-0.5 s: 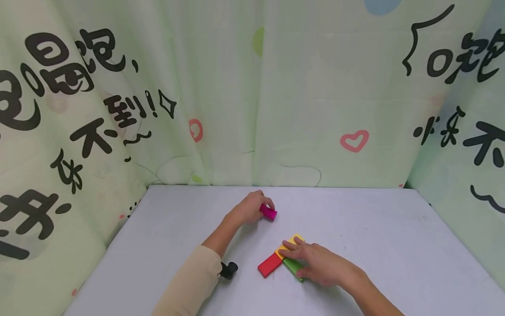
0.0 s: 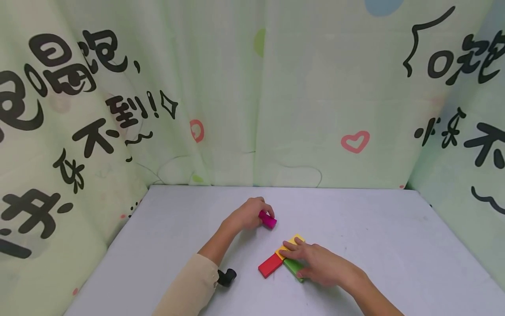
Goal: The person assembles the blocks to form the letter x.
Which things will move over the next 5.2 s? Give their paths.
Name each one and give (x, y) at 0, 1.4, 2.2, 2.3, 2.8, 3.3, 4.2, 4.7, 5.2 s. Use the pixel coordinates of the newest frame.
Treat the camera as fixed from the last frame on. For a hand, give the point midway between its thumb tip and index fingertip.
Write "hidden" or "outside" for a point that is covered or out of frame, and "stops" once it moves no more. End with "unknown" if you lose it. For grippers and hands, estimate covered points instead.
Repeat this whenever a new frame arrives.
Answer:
magenta rectangular block: (267, 219) (267, 236) (270, 239) stops
left hand: (274, 219) (275, 234) (277, 237) (278, 237) (280, 240) stops

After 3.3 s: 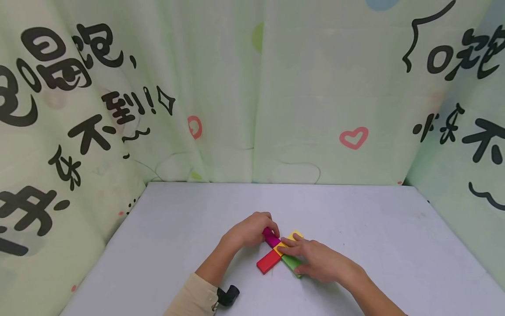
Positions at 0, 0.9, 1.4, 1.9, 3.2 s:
right hand: (292, 258) (293, 258) (294, 251) (296, 249) unknown

